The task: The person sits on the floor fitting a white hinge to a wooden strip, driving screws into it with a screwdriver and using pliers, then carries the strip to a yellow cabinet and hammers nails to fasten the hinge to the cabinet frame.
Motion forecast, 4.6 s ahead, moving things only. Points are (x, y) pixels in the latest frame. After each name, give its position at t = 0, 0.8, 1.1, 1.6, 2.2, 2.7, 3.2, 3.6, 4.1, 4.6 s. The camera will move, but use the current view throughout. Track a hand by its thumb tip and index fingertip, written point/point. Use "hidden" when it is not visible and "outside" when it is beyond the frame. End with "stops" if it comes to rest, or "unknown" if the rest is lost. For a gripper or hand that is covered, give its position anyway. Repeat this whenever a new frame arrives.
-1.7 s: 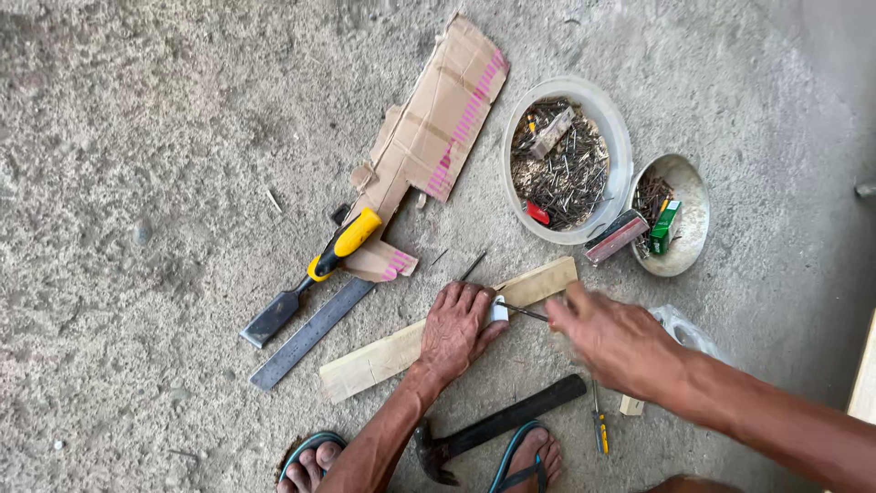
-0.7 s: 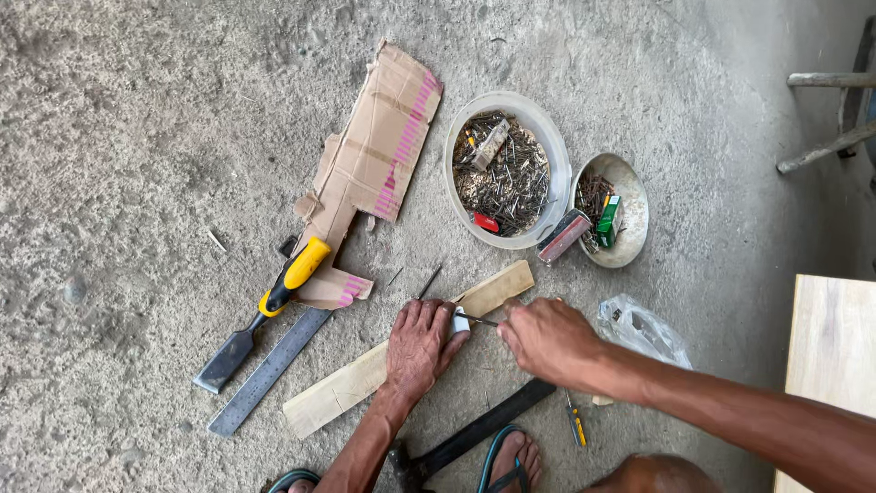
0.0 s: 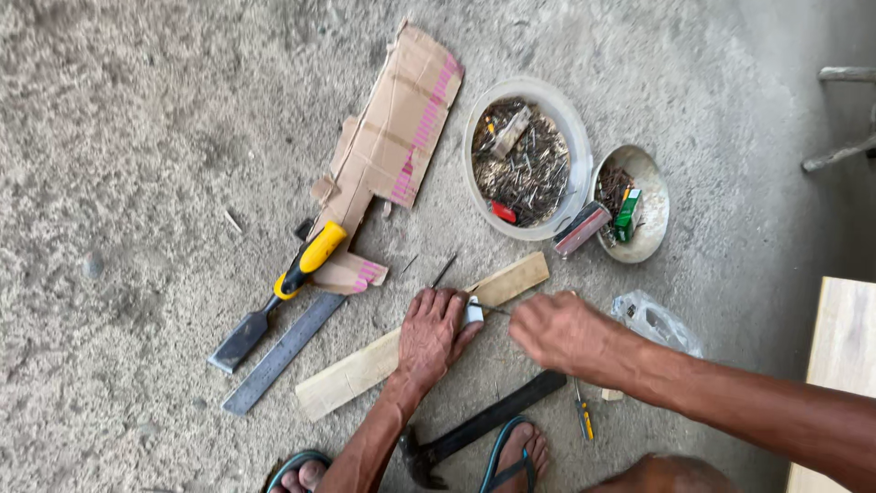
right hand: (531, 331)/(526, 317) (550, 329)/(523, 308) (527, 320)/(536, 316) (537, 329)/(534, 307) (537, 337)/(525, 319) (536, 333)/(528, 315) (520, 324)/(522, 314) (523, 340)/(526, 320) (505, 340)/(503, 324) (524, 330)/(536, 322)

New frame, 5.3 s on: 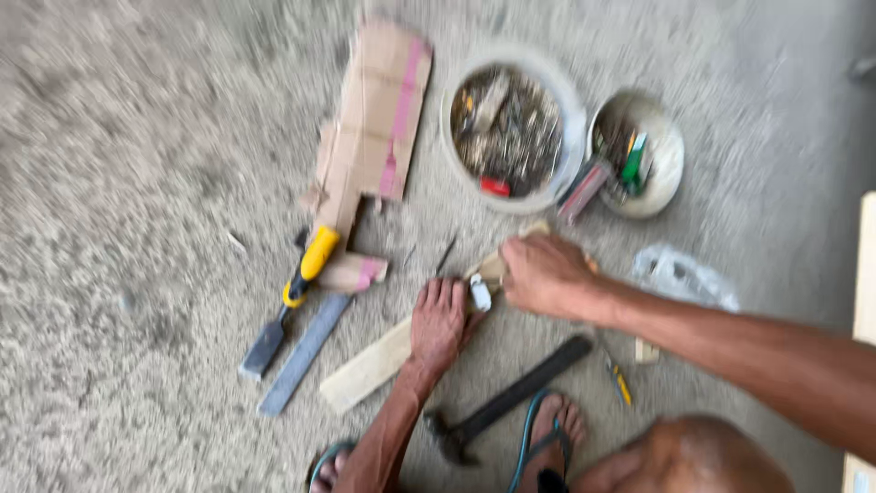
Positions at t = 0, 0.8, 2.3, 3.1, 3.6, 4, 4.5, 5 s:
small wooden block with white hinge catch: (479, 293) (498, 304) (470, 300) (467, 299) (472, 300) (477, 300) (497, 315) (569, 353)
red-handled screwdriver: (513, 306) (550, 332) (502, 324) (523, 326) (519, 328) (517, 330) (611, 326) (654, 378)
left hand: (497, 301)/(471, 266) (525, 317)/(486, 281) (481, 317)/(460, 279) (483, 309)/(459, 274) (488, 313)/(464, 277) (495, 311)/(468, 282) (512, 325)/(492, 288) (560, 370)/(552, 319)
right hand: (499, 278)/(514, 266) (580, 343)/(559, 325) (555, 348)/(538, 331) (531, 313)/(545, 324) (557, 340)/(542, 321) (549, 347)/(538, 322) (614, 329)/(607, 316) (583, 347)/(567, 330)

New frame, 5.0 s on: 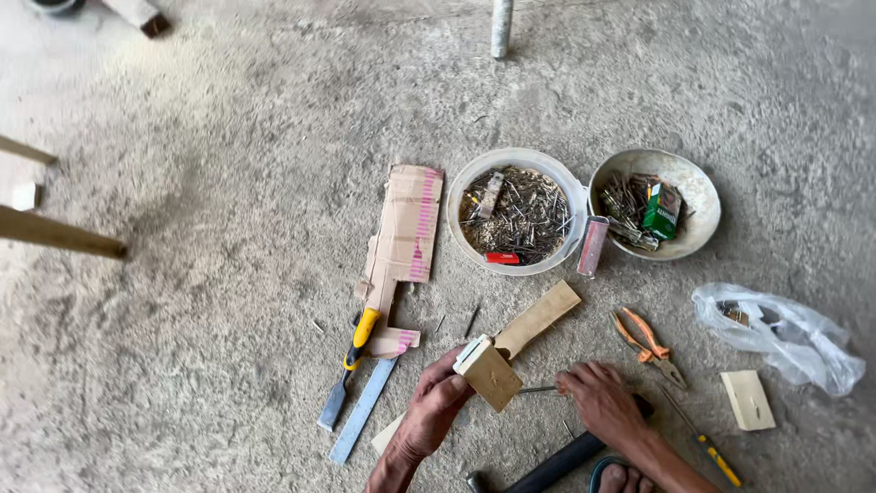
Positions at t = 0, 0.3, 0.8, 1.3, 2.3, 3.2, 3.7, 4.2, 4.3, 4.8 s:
small wooden block with white hinge catch: (489, 374) (518, 366) (547, 368) (511, 426) hidden hidden outside hidden hidden hidden
red-handled screwdriver: (553, 388) (603, 387) (692, 384) (692, 384) hidden hidden hidden hidden hidden hidden
black-handled claw hammer: (556, 467) (556, 467) (556, 467) (556, 467) outside outside outside outside outside outside
left hand: (459, 383)/(485, 349) (488, 350)/(515, 338) (522, 356)/(533, 346) (499, 419)/(500, 379) unknown
right hand: (568, 388)/(548, 372) (583, 390)/(568, 378) (577, 391)/(558, 378) (549, 425)/(539, 424) outside unknown

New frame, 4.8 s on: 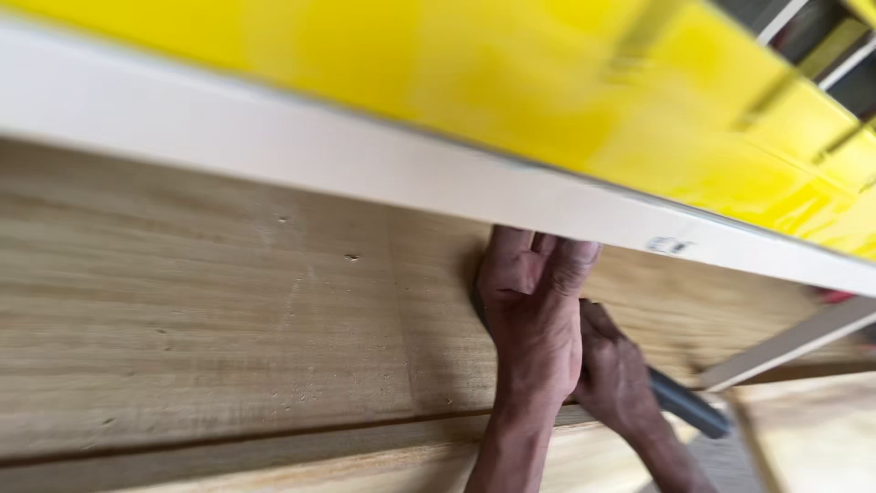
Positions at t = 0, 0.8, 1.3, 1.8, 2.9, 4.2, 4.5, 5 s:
small wooden block with white hinge catch: hidden (578, 135) (589, 134) (623, 135) (628, 130) (564, 242) (533, 242) (524, 231)
black-handled claw hammer: (657, 388) (503, 303) (510, 300) (517, 316) (524, 311) (712, 369) (661, 352) (696, 323)
left hand: (586, 240)/(561, 189) (607, 206)/(578, 154) (608, 218)/(559, 81) (638, 223)/(584, 81) (652, 217)/(582, 78) (565, 258)/(546, 186) (551, 260)/(525, 173) (556, 261)/(515, 158)
right hand: (556, 355)/(563, 315) (717, 195)/(632, 138) (739, 219)/(630, 73) (709, 247)/(616, 135) (716, 294)/(677, 252) (560, 337)/(565, 299) (546, 342)/(544, 316) (577, 299)/(555, 254)

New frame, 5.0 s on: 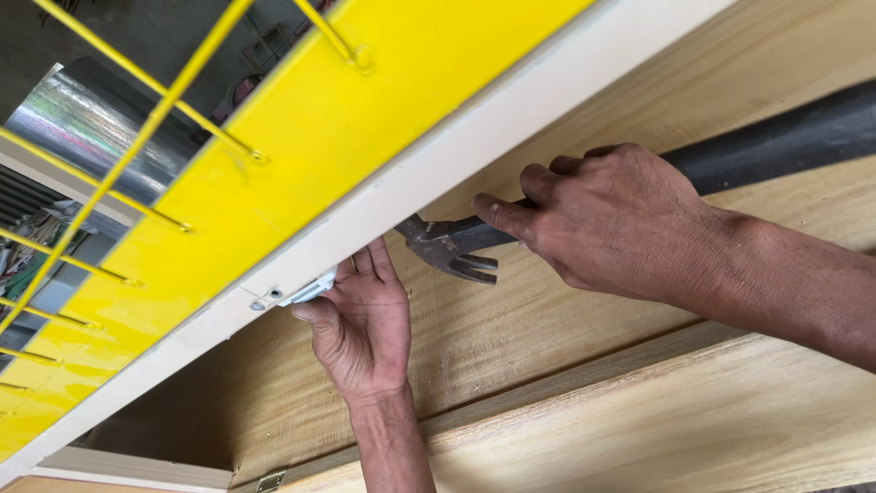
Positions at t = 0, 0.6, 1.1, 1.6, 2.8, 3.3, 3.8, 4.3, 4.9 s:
small wooden block with white hinge catch: (309, 289) (307, 293) (310, 290) (311, 293) (318, 288) (272, 244) (285, 233) (352, 272) (406, 247)
black-handled claw hammer: (630, 183) (609, 204) (607, 166) (604, 189) (608, 173) (583, 196) (644, 188) (707, 159) (587, 221)
left hand: (296, 314)/(301, 231) (296, 317)/(299, 233) (296, 317)/(300, 227) (292, 314)/(301, 226) (303, 315)/(299, 231) (283, 310)/(273, 227) (304, 309)/(295, 209) (314, 296)/(317, 222) (361, 296)/(367, 231)
right hand: (558, 220)/(492, 201) (562, 240)/(497, 216) (546, 198)/(457, 173) (537, 219)/(460, 209) (564, 206)/(501, 164) (373, 287)/(327, 240) (421, 299)/(329, 217) (594, 230)/(605, 150) (542, 273)/(495, 226)

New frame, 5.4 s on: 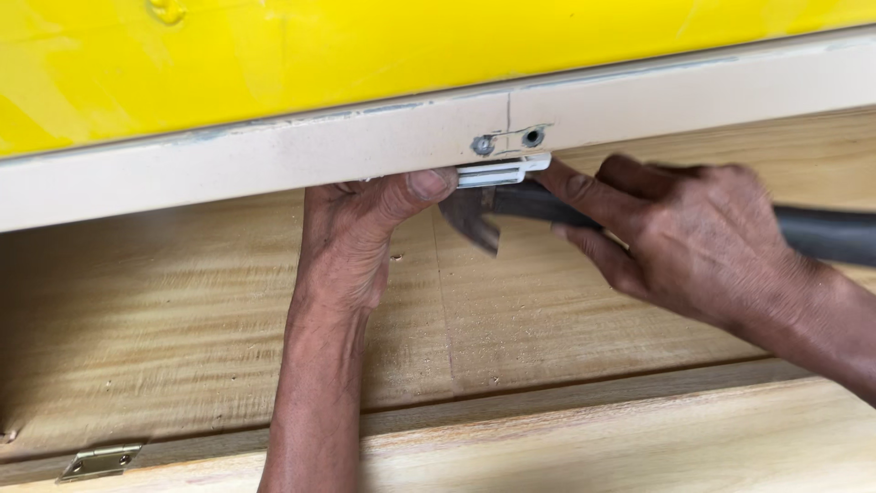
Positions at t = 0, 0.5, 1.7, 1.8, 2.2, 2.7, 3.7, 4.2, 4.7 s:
small wooden block with white hinge catch: (495, 171) (492, 173) (461, 172) (457, 173) (451, 175) (465, 170) (473, 174) (445, 172) (441, 167)
black-handled claw hammer: (664, 219) (654, 239) (724, 286) (730, 290) (732, 292) (685, 282) (686, 281) (695, 293) (696, 206)
left hand: (436, 187)/(419, 139) (429, 188)/(412, 143) (423, 172)/(413, 108) (423, 168)/(408, 110) (415, 173)/(402, 117) (396, 156)/(452, 100) (405, 154)/(436, 102) (437, 205)/(398, 157) (431, 179)/(399, 169)
right hand: (573, 245)/(545, 182) (593, 277)/(548, 216) (633, 311)/(590, 242) (645, 314)/(601, 246) (653, 320)/(604, 252) (621, 301)/(597, 246) (608, 298)/(589, 252) (619, 302)/(598, 260) (622, 248)/(560, 187)

